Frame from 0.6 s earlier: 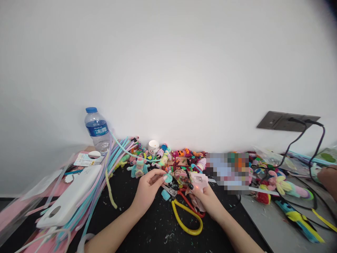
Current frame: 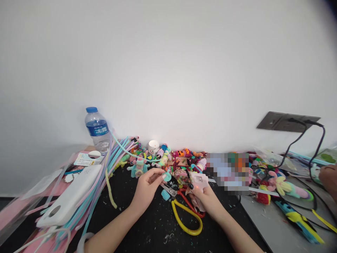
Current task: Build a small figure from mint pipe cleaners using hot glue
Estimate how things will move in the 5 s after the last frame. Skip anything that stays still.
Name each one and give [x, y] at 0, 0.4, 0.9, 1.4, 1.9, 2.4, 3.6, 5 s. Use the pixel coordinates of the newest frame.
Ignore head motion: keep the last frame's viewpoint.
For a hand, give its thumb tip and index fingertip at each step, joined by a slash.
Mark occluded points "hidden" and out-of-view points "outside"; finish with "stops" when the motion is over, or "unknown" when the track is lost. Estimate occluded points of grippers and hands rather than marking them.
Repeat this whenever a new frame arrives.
pink hot glue gun: [199, 180] [198, 181] [197, 171] [193, 165] [197, 170] stops
round mint pipe-cleaner coil: [167, 177] [166, 176] [167, 176] [172, 186] [174, 189] [173, 188] [178, 192] [179, 192]
left hand: [165, 175]/[166, 174] [164, 174]/[165, 173] [165, 174]/[166, 173] [171, 183]/[172, 182] [173, 186]/[173, 185] [173, 185]/[173, 184] [177, 189]/[176, 186] [177, 189]/[177, 187]
right hand: [190, 185]/[193, 190] [189, 185]/[192, 189] [197, 179]/[197, 169] [192, 190]/[188, 173] [186, 199]/[180, 186] [185, 200]/[179, 188] [182, 196]/[183, 194] [181, 195]/[184, 192]

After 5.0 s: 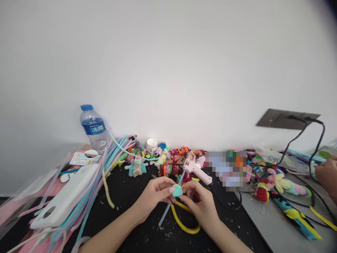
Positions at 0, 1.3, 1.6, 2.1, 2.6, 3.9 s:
round mint pipe-cleaner coil: [177, 190] [176, 189] [177, 190] [187, 181] [186, 181] [180, 191]
small aqua pipe-cleaner roll: [164, 195] [164, 195] [164, 195] [164, 195] [165, 192] [174, 191]
left hand: [175, 188]/[176, 186] [175, 188]/[172, 180] [177, 191]/[174, 182] [161, 171]/[161, 173] [169, 195]/[168, 193] [173, 192]/[180, 181]
right hand: [180, 194]/[182, 191] [178, 199]/[179, 182] [180, 197]/[177, 186] [189, 186]/[185, 176] [188, 185]/[184, 176] [180, 195]/[178, 187]

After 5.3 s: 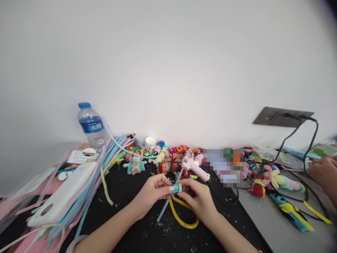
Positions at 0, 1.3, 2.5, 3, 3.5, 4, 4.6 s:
small aqua pipe-cleaner roll: [175, 189] [176, 189] [174, 189] [175, 195] stops
left hand: [174, 187]/[170, 187] [175, 190]/[168, 187] [176, 196]/[177, 183] [177, 199]/[181, 191] [177, 200]/[179, 191] stops
right hand: [178, 192]/[179, 186] [179, 192]/[177, 185] [184, 186]/[177, 187] [179, 190]/[177, 188] [178, 188]/[174, 191] stops

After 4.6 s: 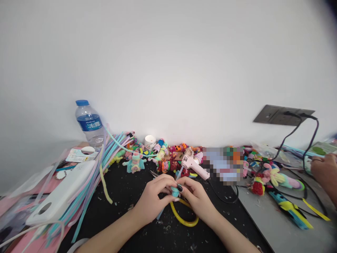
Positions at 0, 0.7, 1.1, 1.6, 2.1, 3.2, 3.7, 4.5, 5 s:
round mint pipe-cleaner coil: [175, 189] [175, 189] [182, 177] [177, 184] [162, 178] [148, 174] stops
small aqua pipe-cleaner roll: [175, 193] [176, 193] [173, 182] [167, 170] [164, 166] [153, 148] [155, 146] [159, 158] [157, 171]
long mint pipe cleaner: [125, 149] [125, 149] [125, 149] [125, 149] [125, 149] [125, 149] [127, 147] [177, 190] [206, 213]
left hand: [176, 198]/[178, 190] [176, 198]/[178, 190] [171, 185]/[176, 179] [165, 176]/[169, 176] [160, 175]/[167, 171] [145, 157]/[158, 150] [150, 154]/[161, 149] [158, 170]/[163, 164] [161, 172]/[153, 177]
right hand: [178, 186]/[174, 188] [177, 187]/[173, 189] [183, 179]/[180, 177] [178, 187]/[175, 182] [182, 184]/[176, 183] [187, 180]/[179, 185] [186, 180]/[180, 184] [201, 167]/[198, 176] [186, 177]/[186, 188]

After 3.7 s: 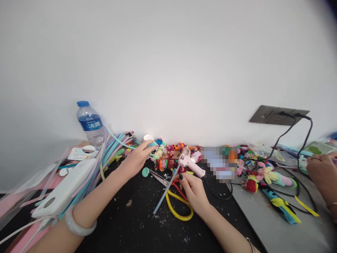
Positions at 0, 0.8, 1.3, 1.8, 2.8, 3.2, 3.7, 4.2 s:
small aqua pipe-cleaner roll: [152, 145] [155, 156] [154, 169] [156, 172] hidden hidden hidden hidden
long mint pipe cleaner: [125, 145] [171, 185] [196, 206] [197, 213] [197, 222] [193, 208] [207, 200] [215, 185]
left hand: [148, 153]/[158, 148] [154, 168]/[159, 161] [158, 170]/[149, 174] [158, 173]/[161, 172] [163, 182]/[164, 188] [161, 177]/[156, 187] [160, 175]/[158, 184] [163, 180]/[163, 182]
right hand: [181, 177]/[175, 180] [195, 165]/[192, 172] [181, 174]/[181, 184] [178, 179]/[177, 186] [172, 186]/[166, 188] [170, 193]/[168, 180] [178, 177]/[177, 191] [177, 179]/[179, 193]

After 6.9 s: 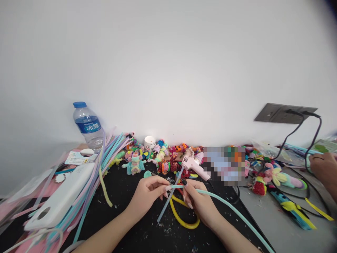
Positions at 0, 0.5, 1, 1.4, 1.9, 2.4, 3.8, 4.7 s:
long mint pipe cleaner: [229, 204] [244, 204] [247, 188] [249, 188] [252, 184] [238, 172] [219, 217] [248, 182]
left hand: [170, 185]/[170, 186] [171, 190]/[167, 200] [179, 211]/[171, 218] [174, 202]/[172, 200] [171, 199]/[175, 200] [171, 198]/[174, 201] [171, 182]/[171, 196] [176, 196]/[169, 203]
right hand: [183, 181]/[186, 199] [178, 189]/[183, 208] [179, 190]/[184, 210] [181, 185]/[184, 204] [179, 186]/[183, 206] [179, 187]/[184, 207] [176, 195]/[175, 208] [184, 189]/[186, 207]

